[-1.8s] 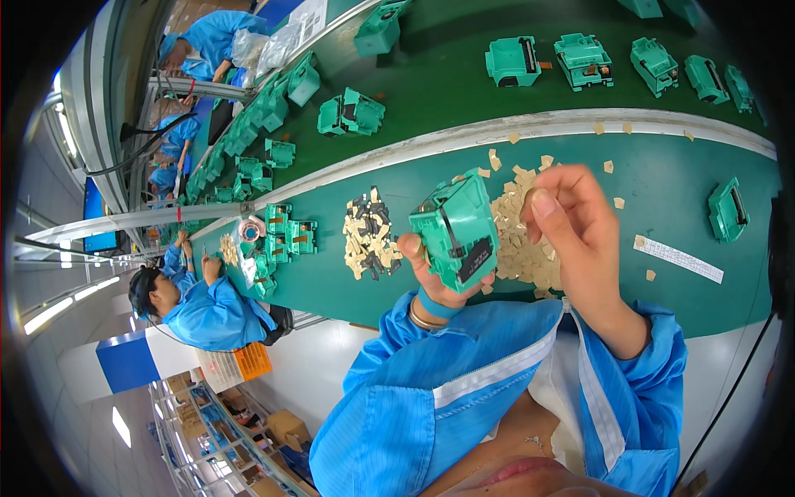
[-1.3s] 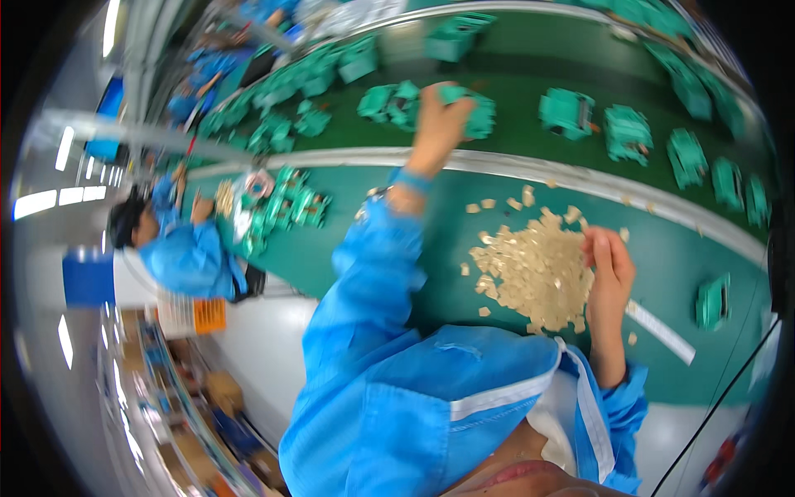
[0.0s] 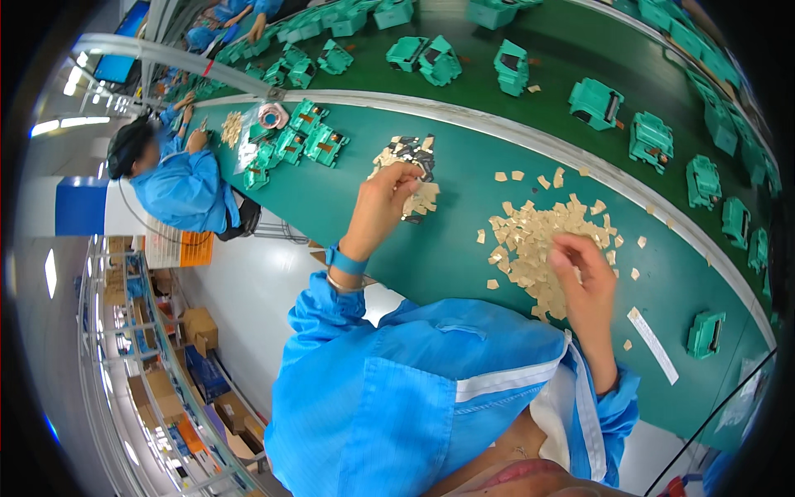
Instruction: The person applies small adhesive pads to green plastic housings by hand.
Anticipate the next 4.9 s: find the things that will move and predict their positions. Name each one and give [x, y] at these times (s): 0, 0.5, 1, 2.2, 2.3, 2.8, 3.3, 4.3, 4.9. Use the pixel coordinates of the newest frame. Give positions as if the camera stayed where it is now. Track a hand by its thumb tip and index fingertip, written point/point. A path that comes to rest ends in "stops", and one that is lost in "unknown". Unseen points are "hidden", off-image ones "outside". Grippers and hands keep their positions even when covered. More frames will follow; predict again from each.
green plastic housing: [595, 103] [595, 103] [595, 103] [595, 103] [595, 103] [595, 103] [595, 103] [539, 84] [553, 220]
small black adhesive pad: hidden [481, 212] [530, 244] [547, 258] [546, 258] [602, 263] [610, 256] [615, 255] [633, 268]
left hand: [416, 185]/[418, 175] [441, 198]/[447, 178] [513, 246]/[527, 234] [536, 250]/[543, 257] [534, 249]/[540, 256] [434, 136]/[423, 132] [386, 78]/[378, 78] [539, 104]/[542, 86] [523, 198]/[564, 194]
right hand: [552, 254]/[556, 241] [491, 222]/[491, 218] [532, 248]/[535, 240] [559, 279]/[560, 261] [560, 280]/[561, 262] [604, 269]/[614, 265] [612, 261]/[620, 257] [616, 263]/[628, 250] [629, 274]/[641, 255]

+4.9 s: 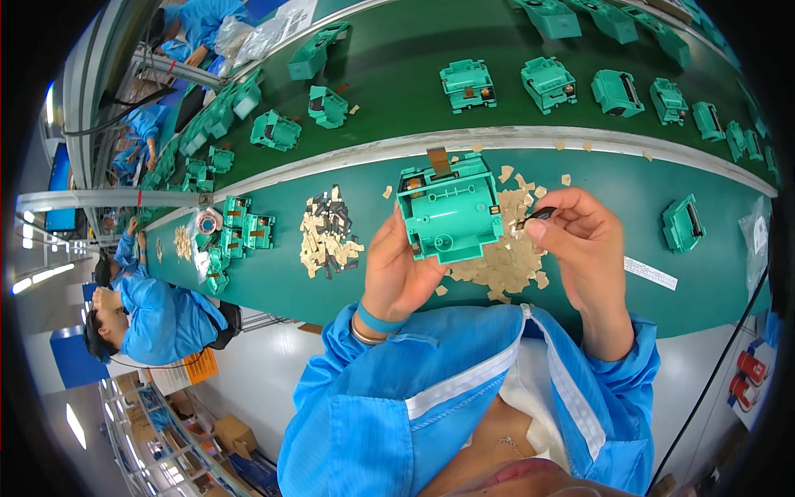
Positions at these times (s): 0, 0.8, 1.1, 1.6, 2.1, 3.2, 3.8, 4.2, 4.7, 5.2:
green plastic housing: [450, 211] [460, 212] [463, 214] [454, 212] [459, 217] [462, 216] [368, 107] stops
small black adhesive pad: [537, 216] [530, 221] [532, 220] [509, 240] [485, 252] [478, 250] hidden hidden hidden hidden
left hand: [399, 210]/[440, 185] [405, 217]/[434, 188] [414, 224]/[439, 191] [410, 224]/[433, 199] [421, 219]/[454, 205] [435, 234]/[463, 216] [327, 83]/[322, 93] [360, 224]/[354, 219] [377, 236]/[380, 230] [474, 260]/[479, 249]
right hand: [534, 224]/[539, 199] [520, 231]/[528, 213] [521, 229]/[532, 212] [513, 253]/[533, 208] [496, 246]/[509, 238] [493, 226]/[485, 237] [555, 193]/[540, 192] [538, 209]/[528, 209] [506, 228]/[497, 227] [496, 259]/[499, 249]

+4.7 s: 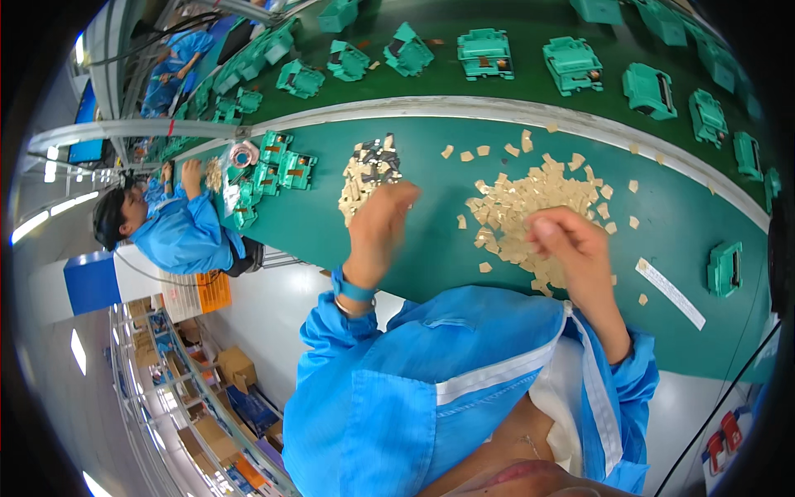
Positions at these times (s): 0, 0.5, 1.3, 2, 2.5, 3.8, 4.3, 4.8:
green plastic housing: [573, 65] [573, 65] [573, 65] [573, 65] [573, 65] [558, 102] [549, 169] [555, 173]
small black adhesive pad: hidden [528, 247] [536, 239] [535, 242] [595, 206] [627, 211] [607, 226] [603, 223]
left hand: [406, 196]/[411, 191] [506, 246]/[515, 235] [510, 239]/[518, 226] [523, 234]/[528, 244] [514, 88]/[512, 76] [558, 111]/[561, 97] [556, 206]/[528, 157] [562, 212]/[527, 165]
right hand: [548, 218]/[539, 214] [531, 251]/[537, 241] [547, 273]/[554, 261] [555, 259]/[552, 247] [594, 212]/[607, 204] [619, 211]/[633, 205] [592, 231]/[613, 220] [590, 228]/[608, 218]

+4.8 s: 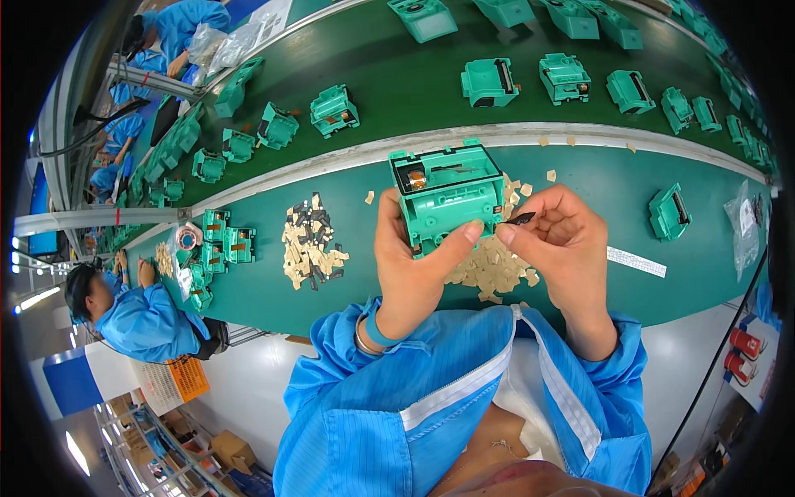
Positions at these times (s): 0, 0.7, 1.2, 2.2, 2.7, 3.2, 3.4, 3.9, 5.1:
green plastic housing: [448, 195] [452, 195] [449, 193] [471, 195] [387, 98] [375, 86] stops
small black adhesive pad: [518, 220] [507, 228] [482, 236] [469, 238] hidden hidden hidden hidden hidden
small black adhesive pad: hidden hidden hidden hidden hidden hidden hidden [310, 214] [374, 248]
left hand: [475, 223]/[435, 192] [461, 225]/[444, 189] [437, 226]/[431, 183] [424, 219]/[453, 197] [391, 112]/[365, 89] [335, 172]/[317, 160] [327, 214]/[317, 209] [309, 212]/[306, 215] [368, 238]/[364, 234]
right hand: [507, 229]/[521, 214] [503, 247]/[512, 203] [495, 227]/[510, 225] [494, 226]/[515, 209] [552, 177]/[565, 154] [548, 185]/[554, 167] [529, 194]/[531, 181] [527, 196]/[529, 188] [393, 244]/[392, 241]

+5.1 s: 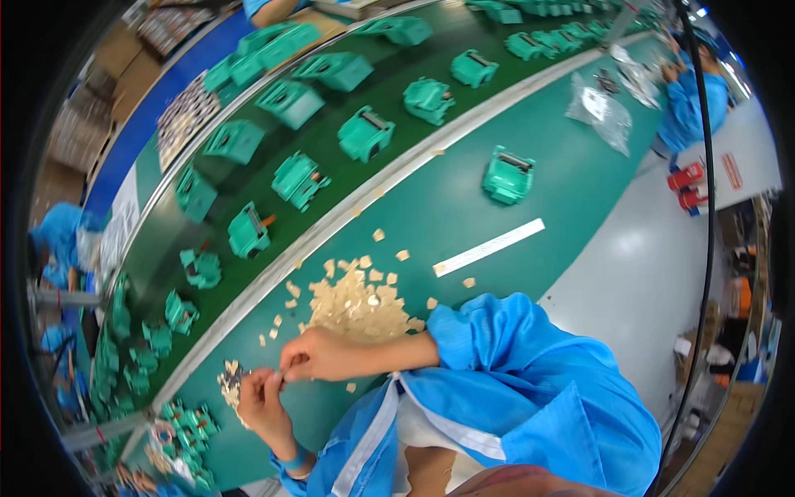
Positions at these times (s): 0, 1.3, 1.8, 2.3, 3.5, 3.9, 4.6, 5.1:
small black adhesive pad: [281, 379] [313, 335] [322, 343] [328, 341] [329, 350] [325, 342] [330, 348] [344, 358]
left hand: [274, 373]/[269, 371] [292, 357]/[269, 337] [304, 359]/[301, 347] [322, 354]/[316, 342] [314, 349]/[310, 333] [330, 355]/[325, 348] [332, 364]/[326, 356] [337, 358]/[343, 364]
right hand: [290, 370]/[289, 367] [328, 344]/[329, 340] [329, 346]/[319, 329] [332, 345]/[330, 336] [350, 339]/[328, 337] [342, 346]/[326, 329] [355, 310]/[354, 305] [356, 353]/[332, 350]

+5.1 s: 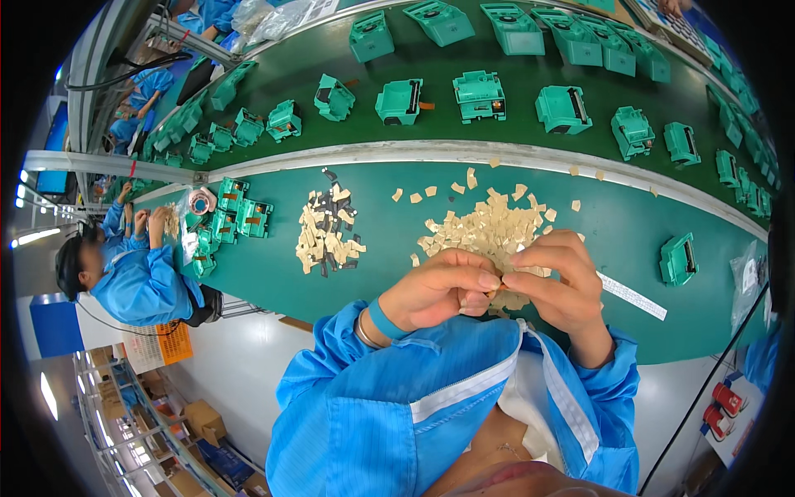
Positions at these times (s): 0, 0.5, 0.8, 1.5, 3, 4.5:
green plastic housing: [479, 96] [479, 96] [474, 111] [487, 210] [497, 226] [494, 219]
small black adhesive pad: [501, 283] [552, 264] [551, 263] [535, 247] [535, 257] [489, 253]
left hand: [490, 277]/[490, 288] [452, 94]/[456, 44] [475, 108]/[463, 83] [490, 242]/[472, 191] [495, 260]/[477, 198] [454, 236]/[475, 217]
right hand: [512, 288]/[509, 270] [556, 263]/[564, 258] [552, 264]/[560, 256] [541, 254]/[548, 251] [524, 270]/[533, 264] [511, 246]/[523, 248]

